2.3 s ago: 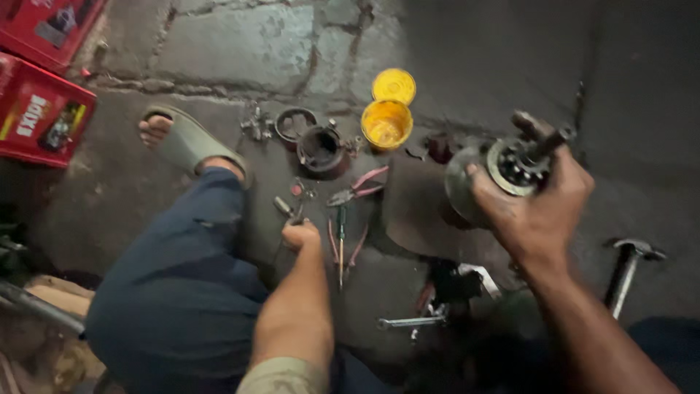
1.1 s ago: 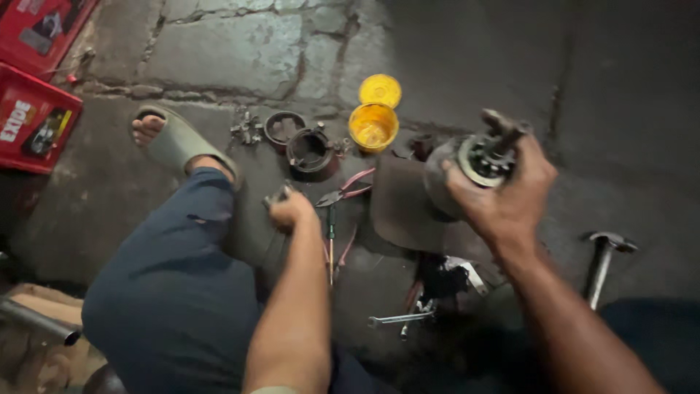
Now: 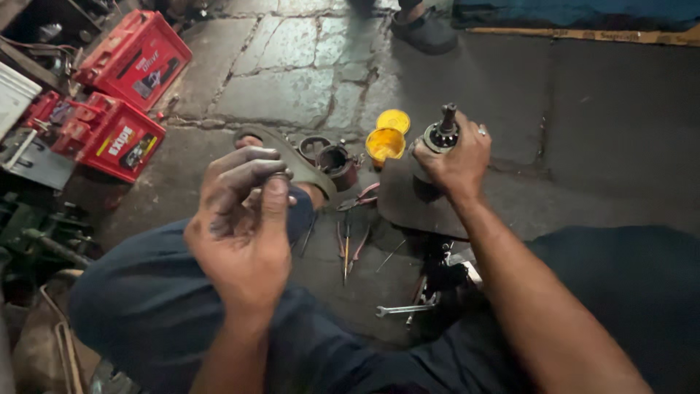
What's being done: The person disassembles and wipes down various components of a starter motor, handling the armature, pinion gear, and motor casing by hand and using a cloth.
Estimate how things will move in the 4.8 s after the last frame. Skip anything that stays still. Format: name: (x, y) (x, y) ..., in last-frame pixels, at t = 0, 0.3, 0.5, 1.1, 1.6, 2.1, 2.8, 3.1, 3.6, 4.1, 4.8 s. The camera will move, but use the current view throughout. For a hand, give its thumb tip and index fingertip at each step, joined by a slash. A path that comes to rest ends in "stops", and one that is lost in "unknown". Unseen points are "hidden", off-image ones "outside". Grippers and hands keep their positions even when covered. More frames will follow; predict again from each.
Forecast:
starter motor armature with pinion gear: (440, 142) (436, 146) (436, 149) (435, 147) (434, 155) (428, 161) (424, 164) (425, 164) stops
small metal collar ring: (280, 175) (312, 187) (321, 187) (382, 153) hidden hidden (427, 137) (427, 144) (427, 145) (430, 145) (432, 149)
left hand: (279, 178)/(275, 168) (313, 190)/(309, 179) (322, 189)/(321, 179) (377, 158)/(375, 148) (439, 116)/(444, 113) (430, 118)/(436, 109) (423, 133)/(433, 121) (419, 141)/(431, 125) (419, 145)/(439, 108) (422, 140)/(433, 93) (419, 150)/(428, 117)
right hand: (419, 143)/(445, 115) (419, 147)/(443, 118) (420, 150)/(443, 120) (418, 148)/(441, 121) (410, 152)/(434, 128) (398, 164)/(428, 131) (402, 170)/(424, 135) (404, 172)/(424, 133) (401, 172)/(426, 135) (402, 171)/(427, 130) (404, 170)/(431, 126)

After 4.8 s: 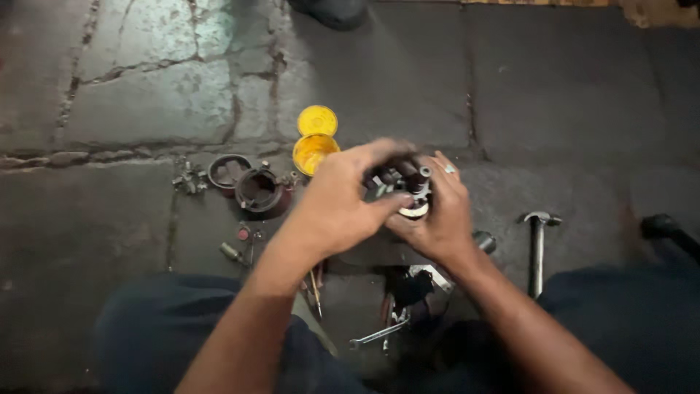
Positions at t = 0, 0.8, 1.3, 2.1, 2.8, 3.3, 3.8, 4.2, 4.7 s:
small metal collar ring: (419, 190) (413, 182) (409, 177) (416, 189) (409, 198) (417, 195) (383, 144) hidden hidden
left hand: (408, 202)/(412, 152) (406, 179)/(407, 159) (400, 182)/(409, 131) (403, 196)/(412, 170) (406, 205)/(390, 126) (411, 202)/(394, 123) (376, 150)/(370, 111) (328, 228)/(328, 215) (333, 217)/(329, 200)
right hand: (379, 210)/(405, 150) (383, 215)/(426, 139) (373, 210)/(440, 136) (374, 215)/(434, 152) (384, 229)/(450, 138) (388, 227)/(445, 135) (378, 230)/(445, 133) (381, 221)/(444, 123) (389, 212)/(454, 119)

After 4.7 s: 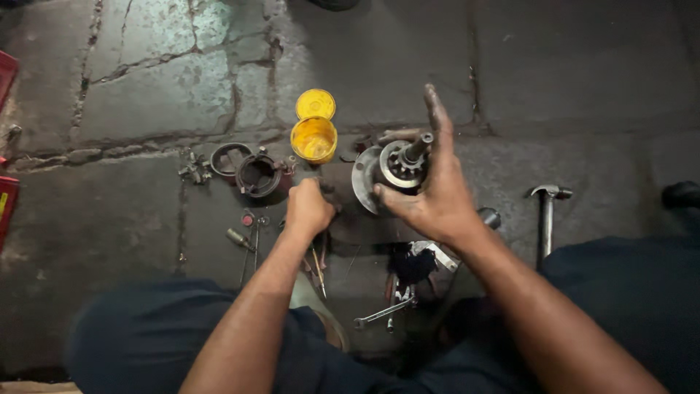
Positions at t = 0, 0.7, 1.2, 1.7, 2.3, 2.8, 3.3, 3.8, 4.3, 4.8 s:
starter motor armature with pinion gear: (398, 167) (396, 175) (374, 180) (376, 176) (379, 168) (376, 165) (375, 173) (377, 172) (385, 185) (382, 202)
black cleaning rag: (413, 264) (413, 264) (429, 287) (396, 260) (382, 313) (274, 278) (109, 201) (260, 150) (396, 147) (403, 122)
left hand: (332, 201)/(328, 185) (328, 215)/(311, 205) (425, 267)/(423, 253) (424, 296)/(426, 275) (373, 285)/(391, 279) (262, 249)/(212, 182) (84, 205)/(102, 161) (235, 147)/(237, 129) (376, 164)/(382, 109) (393, 136)/(391, 102)
right hand: (373, 191)/(433, 91) (379, 196)/(423, 95) (364, 209)/(391, 105) (356, 198)/(399, 92) (363, 185)/(404, 76) (358, 187)/(398, 80) (358, 192)/(399, 84) (358, 190)/(411, 82) (358, 181)/(379, 120) (358, 170)/(375, 120)

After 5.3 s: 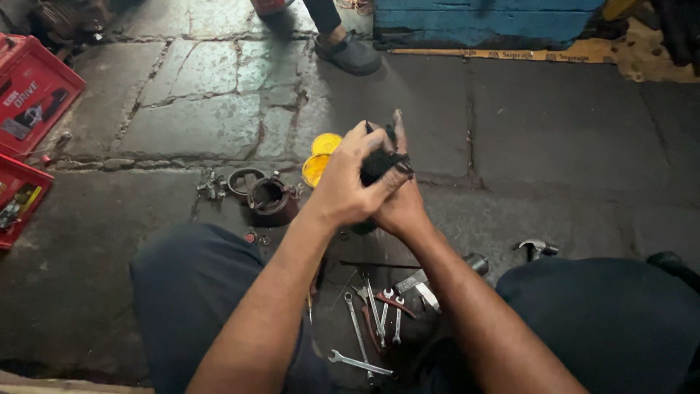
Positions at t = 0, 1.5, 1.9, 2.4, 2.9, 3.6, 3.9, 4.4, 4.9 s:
starter motor armature with pinion gear: (365, 219) (361, 184) (358, 178) (363, 210) (355, 223) (353, 202) (353, 192) (351, 176) (354, 174)
black cleaning rag: (382, 162) (374, 133) (307, 118) (377, 143) (364, 144) (363, 159) (361, 156) (269, 141) (319, 281)
left hand: (405, 175)/(387, 155) (370, 95)/(374, 98) (280, 64)/(295, 68) (369, 157)/(367, 110) (377, 144)/(362, 131) (381, 167)/(374, 138) (384, 148)/(368, 140) (213, 107)/(269, 120) (348, 271)/(341, 264)
right hand: (352, 185)/(368, 137) (341, 196)/(386, 121) (343, 192)/(404, 113) (346, 174)/(355, 142) (340, 179)/(364, 143) (359, 174)/(407, 107) (345, 181)/(394, 114) (339, 188)/(393, 108) (342, 185)/(395, 108)

